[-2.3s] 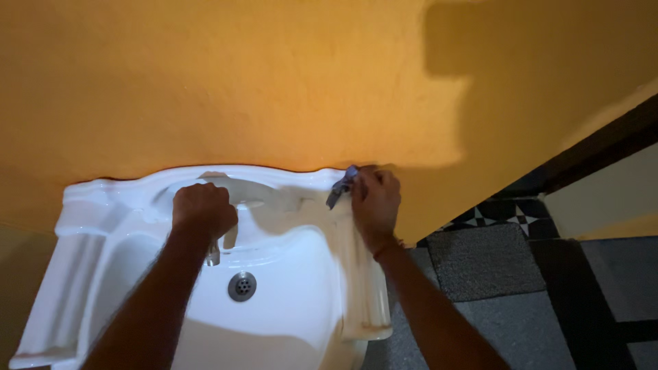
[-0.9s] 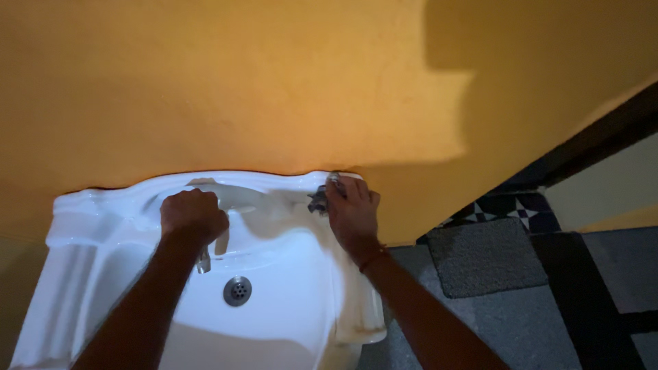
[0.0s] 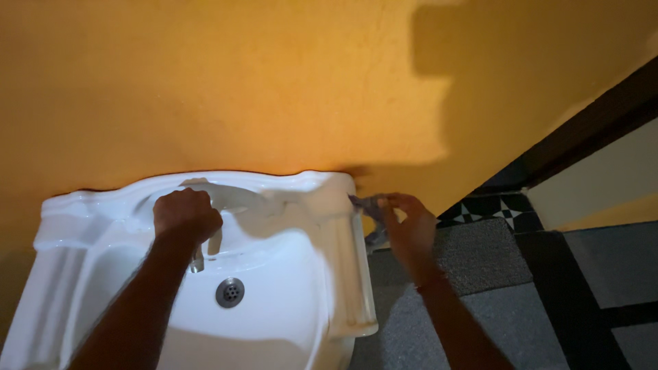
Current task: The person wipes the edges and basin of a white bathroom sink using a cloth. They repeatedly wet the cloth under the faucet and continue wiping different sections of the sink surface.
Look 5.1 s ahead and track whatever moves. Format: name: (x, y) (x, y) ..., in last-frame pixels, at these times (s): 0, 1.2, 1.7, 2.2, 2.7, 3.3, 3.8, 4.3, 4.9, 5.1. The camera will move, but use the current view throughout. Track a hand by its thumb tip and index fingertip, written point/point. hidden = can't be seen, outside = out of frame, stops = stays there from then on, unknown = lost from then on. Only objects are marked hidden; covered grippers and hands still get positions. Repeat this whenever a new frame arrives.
blue-grey checked cloth: (372, 217) (351, 199) (345, 221) (383, 234) (331, 199) (334, 191) (349, 185) (346, 183) (343, 185) (346, 189)
right hand: (382, 200)/(387, 199) (351, 198)/(364, 190) (344, 226)/(353, 215) (392, 192)/(393, 184) (329, 197)/(331, 188) (335, 196)/(335, 191) (334, 192)/(332, 185) (332, 199)/(330, 186) (326, 207)/(321, 192) (328, 213)/(329, 193)

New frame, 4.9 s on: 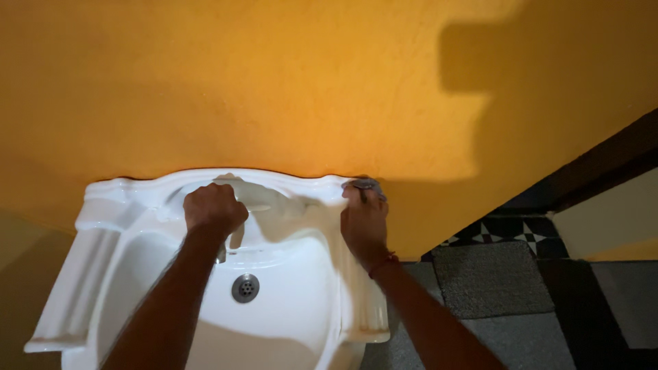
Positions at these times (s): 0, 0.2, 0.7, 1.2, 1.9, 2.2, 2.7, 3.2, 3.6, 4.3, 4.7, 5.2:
blue-grey checked cloth: (367, 187) (370, 191) (364, 197) (352, 199) (355, 216) (353, 214) (360, 193) (348, 195) (342, 195) (358, 201) (351, 193) (345, 216)
right hand: (349, 208)/(345, 192) (351, 214)/(353, 194) (341, 220)/(339, 208) (330, 227)/(326, 218) (342, 235)/(362, 219) (344, 228)/(362, 205) (341, 206)/(338, 187) (312, 203)/(303, 185) (305, 200)/(290, 186) (356, 216)/(354, 203) (335, 211)/(332, 187) (304, 246)/(294, 239)

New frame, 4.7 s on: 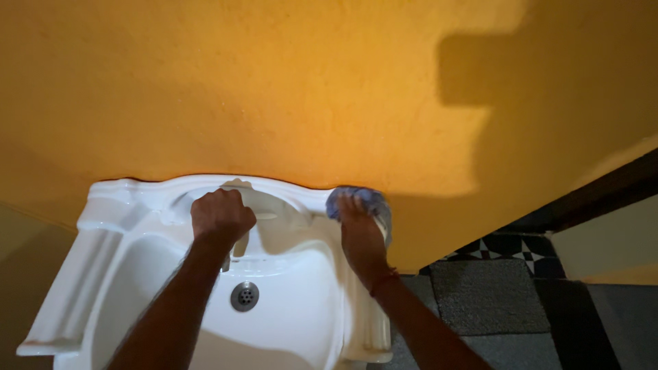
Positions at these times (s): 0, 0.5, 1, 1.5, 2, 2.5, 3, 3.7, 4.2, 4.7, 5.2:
blue-grey checked cloth: (361, 205) (356, 229) (354, 258) (328, 287) (383, 272) (355, 212) (370, 232) (374, 206) (371, 209) (383, 210) (371, 207)
left hand: (239, 209)/(232, 211) (245, 209)/(237, 210) (303, 294)/(297, 276) (274, 268)/(283, 276) (353, 280)/(350, 276) (337, 297)/(337, 293) (308, 304)/(307, 298) (238, 229)/(239, 216) (250, 215)/(245, 219) stops
right hand: (344, 222)/(342, 198) (314, 257)/(304, 249) (316, 273)/(305, 266) (350, 279)/(338, 282) (386, 266)/(375, 262) (344, 228)/(342, 207) (375, 240)/(371, 234) (369, 215)/(370, 217) (368, 220)/(369, 219) (382, 216)/(382, 219) (363, 218)/(366, 213)

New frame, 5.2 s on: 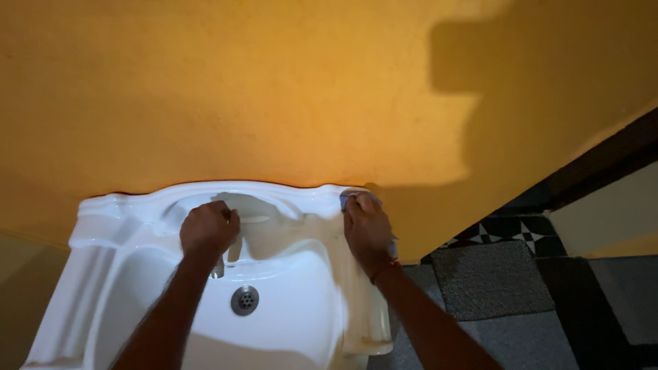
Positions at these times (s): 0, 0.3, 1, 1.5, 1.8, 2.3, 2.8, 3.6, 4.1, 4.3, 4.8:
blue-grey checked cloth: (354, 199) (362, 197) (353, 205) (339, 229) (338, 213) (367, 236) (349, 261) (344, 224) (309, 240) (321, 325) (321, 241)
right hand: (346, 211)/(348, 205) (360, 204)/(362, 207) (324, 228)/(328, 222) (318, 247)/(318, 242) (339, 217)/(340, 210) (311, 216)/(314, 216) (293, 287)/(274, 285) (339, 253)/(333, 241) (318, 272)/(318, 269) (324, 326)/(333, 324) (322, 262)/(318, 246)

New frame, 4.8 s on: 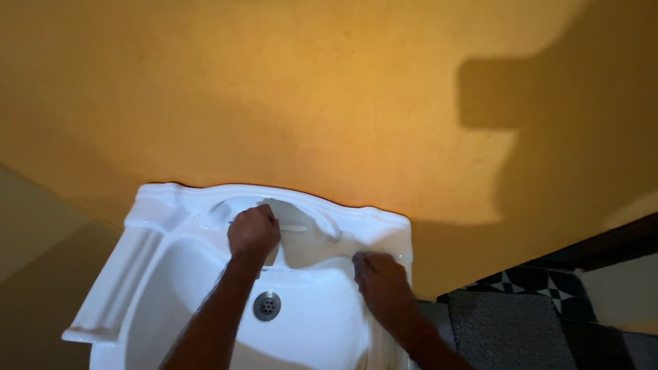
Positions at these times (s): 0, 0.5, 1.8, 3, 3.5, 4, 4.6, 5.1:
blue-grey checked cloth: (360, 260) (302, 271) (365, 233) (350, 247) (330, 253) (322, 245) (333, 245) (343, 248)
left hand: (275, 221)/(268, 221) (274, 222)/(266, 222) (273, 220)/(270, 219) (274, 219)/(272, 218) (277, 217)/(273, 216) (280, 219)/(275, 219) (262, 203)/(274, 224) (258, 223)/(272, 211)
right hand: (358, 281)/(356, 265) (305, 276)/(302, 275) (372, 253)/(364, 242) (341, 270)/(343, 248) (330, 273)/(324, 258) (329, 267)/(315, 250) (340, 270)/(327, 247) (342, 279)/(334, 246)

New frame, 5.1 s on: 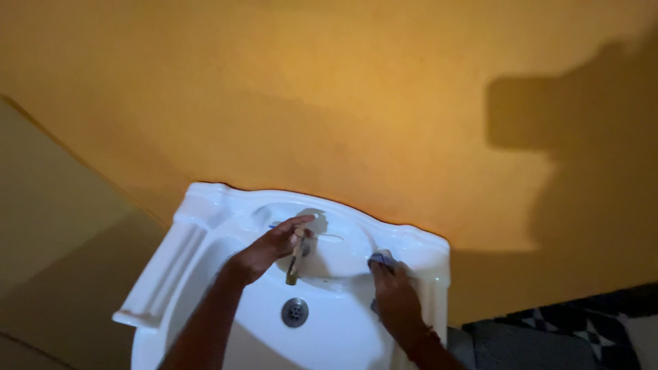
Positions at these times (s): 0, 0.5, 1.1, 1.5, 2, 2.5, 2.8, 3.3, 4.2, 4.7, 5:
blue-grey checked cloth: (381, 263) (326, 272) (314, 267) (334, 287) (330, 295) (315, 283) (330, 329) (311, 322) (306, 304) (302, 301) (311, 315)
left hand: (299, 234)/(312, 221) (306, 248)/(312, 236) (303, 240)/(302, 232) (270, 274)/(258, 261) (311, 358)/(304, 350) (337, 367)/(331, 358) (345, 358)/(340, 344) (301, 331)/(290, 312) (300, 303)/(294, 294) (290, 308)/(282, 294) (310, 332)/(303, 303)
right hand: (379, 294)/(373, 260) (333, 300)/(317, 278) (320, 285)/(298, 278) (348, 302)/(326, 285) (341, 303)/(322, 290) (327, 300)/(305, 287) (332, 323)/(317, 305) (317, 300)/(301, 295) (303, 309)/(312, 289) (307, 282)/(292, 289) (305, 288)/(307, 307)

